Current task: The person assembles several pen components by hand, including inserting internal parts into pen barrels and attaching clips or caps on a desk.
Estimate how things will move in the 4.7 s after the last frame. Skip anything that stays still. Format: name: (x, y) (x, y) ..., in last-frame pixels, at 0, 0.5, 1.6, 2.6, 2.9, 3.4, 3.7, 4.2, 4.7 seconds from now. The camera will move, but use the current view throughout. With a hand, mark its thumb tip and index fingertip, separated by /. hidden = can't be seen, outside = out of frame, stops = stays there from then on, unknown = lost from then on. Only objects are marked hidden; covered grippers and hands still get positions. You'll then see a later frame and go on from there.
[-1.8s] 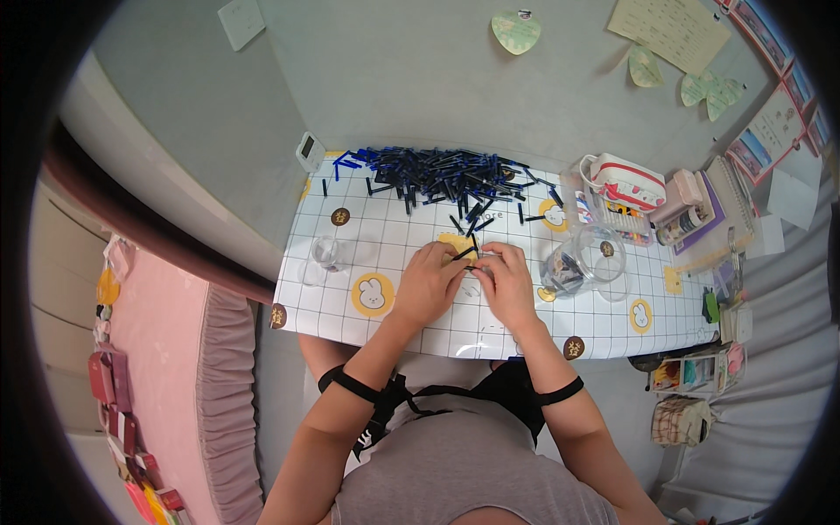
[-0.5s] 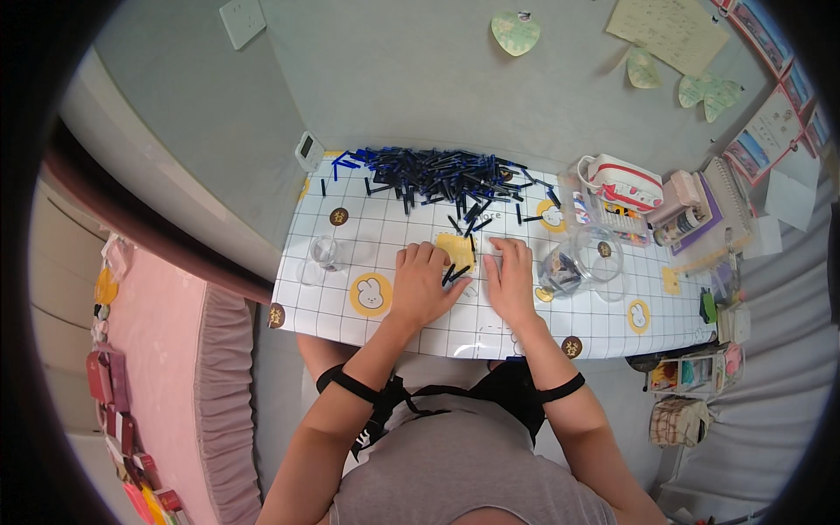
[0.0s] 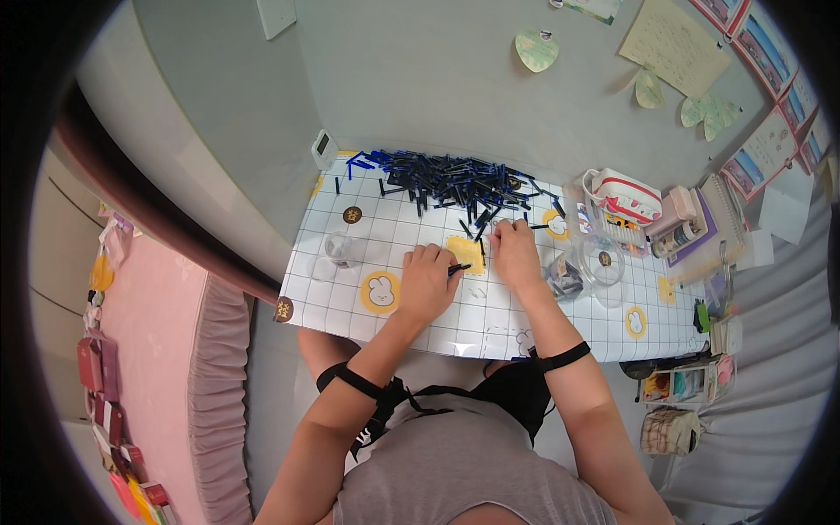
dark ink cartridge: (482, 245) (482, 245) (482, 245) (482, 245) (482, 245) (483, 249) (475, 259) (474, 261) (463, 267)
left hand: (458, 273)/(451, 264) (443, 282)/(439, 273) (460, 288)/(463, 276) stops
right hand: (494, 238)/(498, 234) (487, 227)/(486, 219) (469, 286)/(471, 274) (466, 290)/(468, 274) (475, 284)/(480, 266) (484, 252)/(478, 243) (489, 265)/(486, 263) (490, 272)/(485, 267) (472, 279)/(472, 268)

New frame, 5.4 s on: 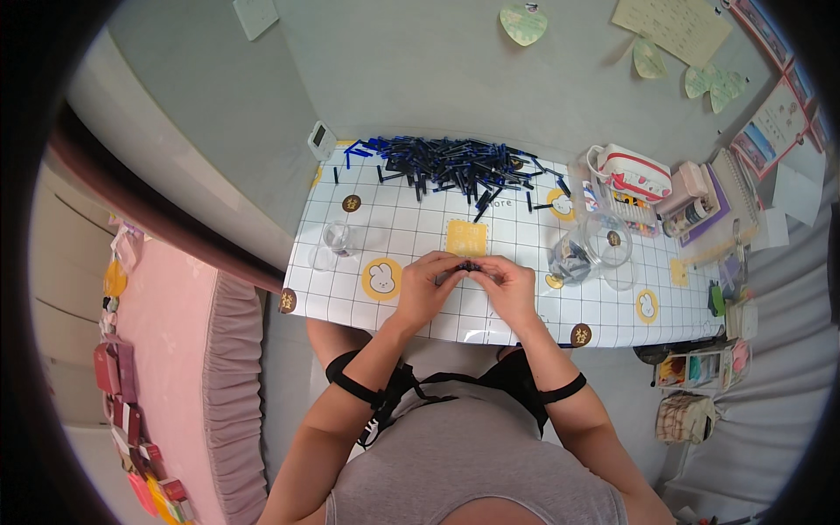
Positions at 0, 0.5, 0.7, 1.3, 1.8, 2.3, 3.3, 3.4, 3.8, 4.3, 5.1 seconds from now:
bunch of dark ink cartridges: (469, 265) (470, 270) (470, 269) (552, 272) (605, 235) hidden hidden hidden hidden hidden hidden
left hand: (463, 274)/(464, 260) (464, 277)/(466, 264) (463, 276)/(464, 265) (538, 274)/(545, 260) (598, 242)/(599, 227) (555, 239)/(559, 224) (457, 257)/(454, 234) (454, 256)/(450, 230) (443, 247)/(435, 219) (452, 258)/(460, 245) (438, 257)/(448, 234)
right hand: (471, 273)/(474, 259) (470, 276)/(473, 262) (469, 277)/(473, 267) (548, 271)/(554, 257) (608, 245)/(612, 225) (605, 250)/(615, 227) (455, 204)/(483, 169) (446, 204)/(468, 168) (449, 256)/(448, 220) (488, 273)/(489, 246) (495, 268)/(502, 252)

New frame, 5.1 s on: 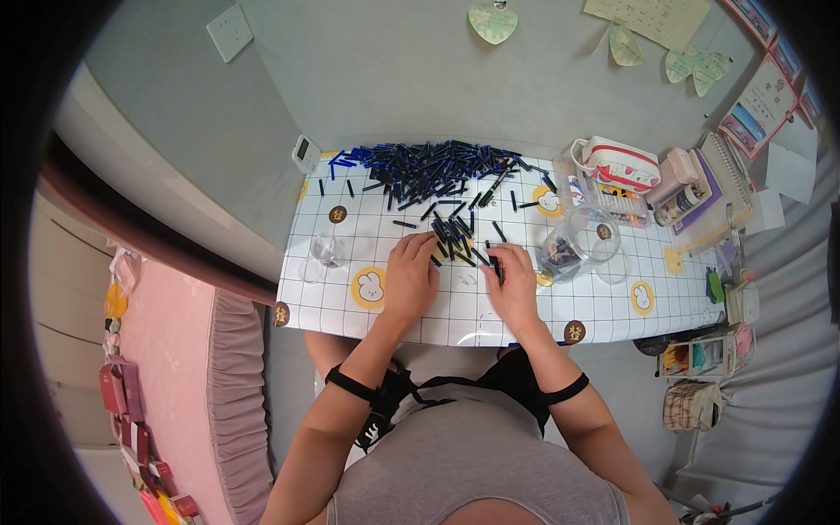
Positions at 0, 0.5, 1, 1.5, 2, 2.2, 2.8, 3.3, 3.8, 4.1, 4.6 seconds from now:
bunch of dark ink cartridges: hidden hidden (443, 264) (451, 271) (446, 266) (446, 266) (452, 268) (446, 269) (439, 270) (451, 268) (457, 275)
left hand: (426, 263)/(435, 239) (445, 270)/(445, 246) (456, 274)/(437, 240) (459, 284)/(453, 256) (455, 279)/(449, 249) (456, 277)/(447, 243) (458, 283)/(455, 256) (438, 276)/(451, 256) (438, 277)/(433, 265) (443, 277)/(439, 268) (452, 283)/(451, 272)
right hand: (484, 270)/(491, 253) (480, 273)/(481, 262) (482, 270)/(481, 264) (488, 268)/(482, 254) (495, 260)/(498, 254) (499, 275)/(501, 269) (470, 271)/(480, 258) (474, 271)/(481, 255) (489, 280)/(492, 270) (480, 279)/(483, 272) (463, 282)/(466, 271)

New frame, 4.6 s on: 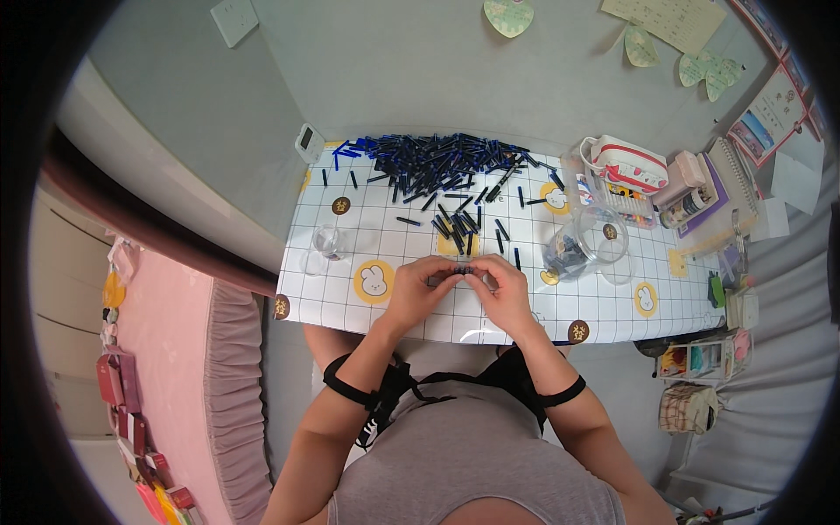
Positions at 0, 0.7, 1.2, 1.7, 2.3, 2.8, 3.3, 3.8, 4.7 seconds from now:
bunch of dark ink cartridges: (462, 270) (465, 271) (465, 274) (536, 278) (609, 237) hidden hidden hidden hidden
left hand: (456, 278)/(456, 267) (459, 278)/(461, 264) (459, 281)/(461, 269) (521, 282)/(528, 270) (599, 237)/(602, 228) (585, 234)/(588, 216) (504, 226)/(510, 207) (474, 250)/(482, 218) (478, 238)/(486, 209)
right hand: (468, 277)/(472, 267) (468, 278)/(467, 260) (470, 278)/(469, 265) (540, 280)/(547, 271) (610, 245)/(620, 223) (601, 242)/(606, 225) (513, 261)/(510, 251) (470, 216)/(487, 196) (492, 237)/(493, 221)

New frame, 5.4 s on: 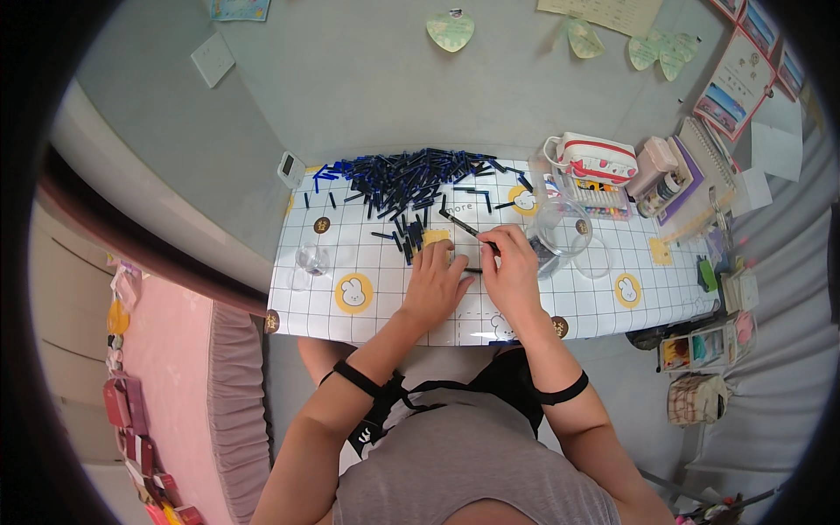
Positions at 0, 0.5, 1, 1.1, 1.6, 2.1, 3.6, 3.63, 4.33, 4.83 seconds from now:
black pen: (470, 231) (468, 232) (581, 232) (587, 235) (572, 224) (551, 246) hidden hidden hidden hidden
left hand: (467, 278)/(463, 255) (447, 239)/(441, 223) (537, 243)/(555, 220) (544, 246)/(565, 219) (548, 230)/(562, 215) (516, 222)/(530, 209) (413, 275)/(407, 247) (411, 273)/(406, 247) (396, 262)/(398, 254) (400, 269)/(406, 266)
right hand: (486, 247)/(482, 238) (496, 252)/(492, 244) (602, 238)/(611, 225) (604, 235)/(614, 219) (587, 231)/(591, 218) (598, 235)/(597, 218) (433, 270)/(433, 248) (432, 271)/(431, 250) (434, 270)/(432, 258) (443, 260)/(446, 253)

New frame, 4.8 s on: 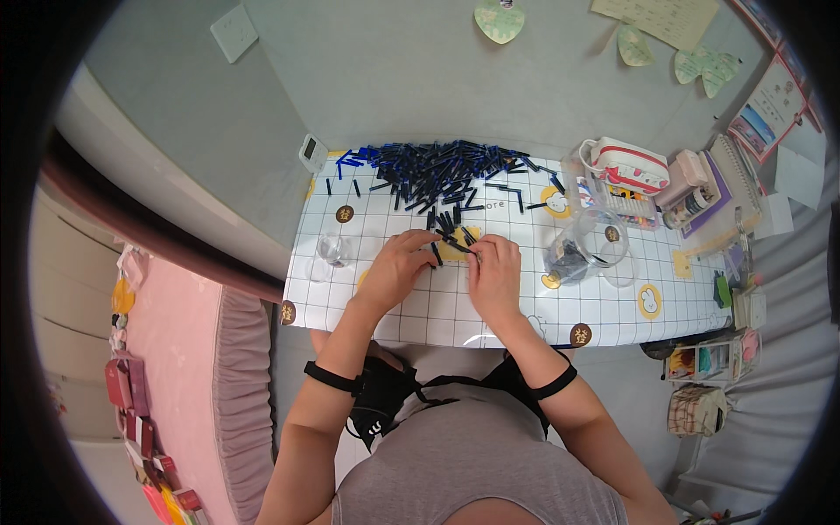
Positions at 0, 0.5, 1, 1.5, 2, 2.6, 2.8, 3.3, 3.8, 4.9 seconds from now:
bunch of dark ink cartridges: (432, 259) (435, 261) (430, 258) (422, 254) (421, 253) (414, 250) (420, 254) (451, 271) (454, 276) (456, 278)
dark ink cartridge: (459, 248) (456, 244) (457, 250) (456, 241) (450, 232) (447, 236) (457, 241) (471, 281) stops
left hand: (427, 264)/(433, 262) (431, 268)/(437, 258) (427, 264)/(430, 254) (421, 260)/(423, 250) (423, 258)/(423, 249) (417, 254)/(416, 244) (423, 259)/(422, 248) (448, 278)/(451, 266) (450, 281)/(451, 269) (453, 284)/(455, 271)
right hand: (471, 258)/(474, 250) (481, 255)/(486, 250) (468, 260)/(464, 249) (472, 247)/(467, 239) (460, 235)/(462, 231) (455, 243)/(456, 234) (462, 251)/(466, 241) (458, 283)/(463, 273) stops

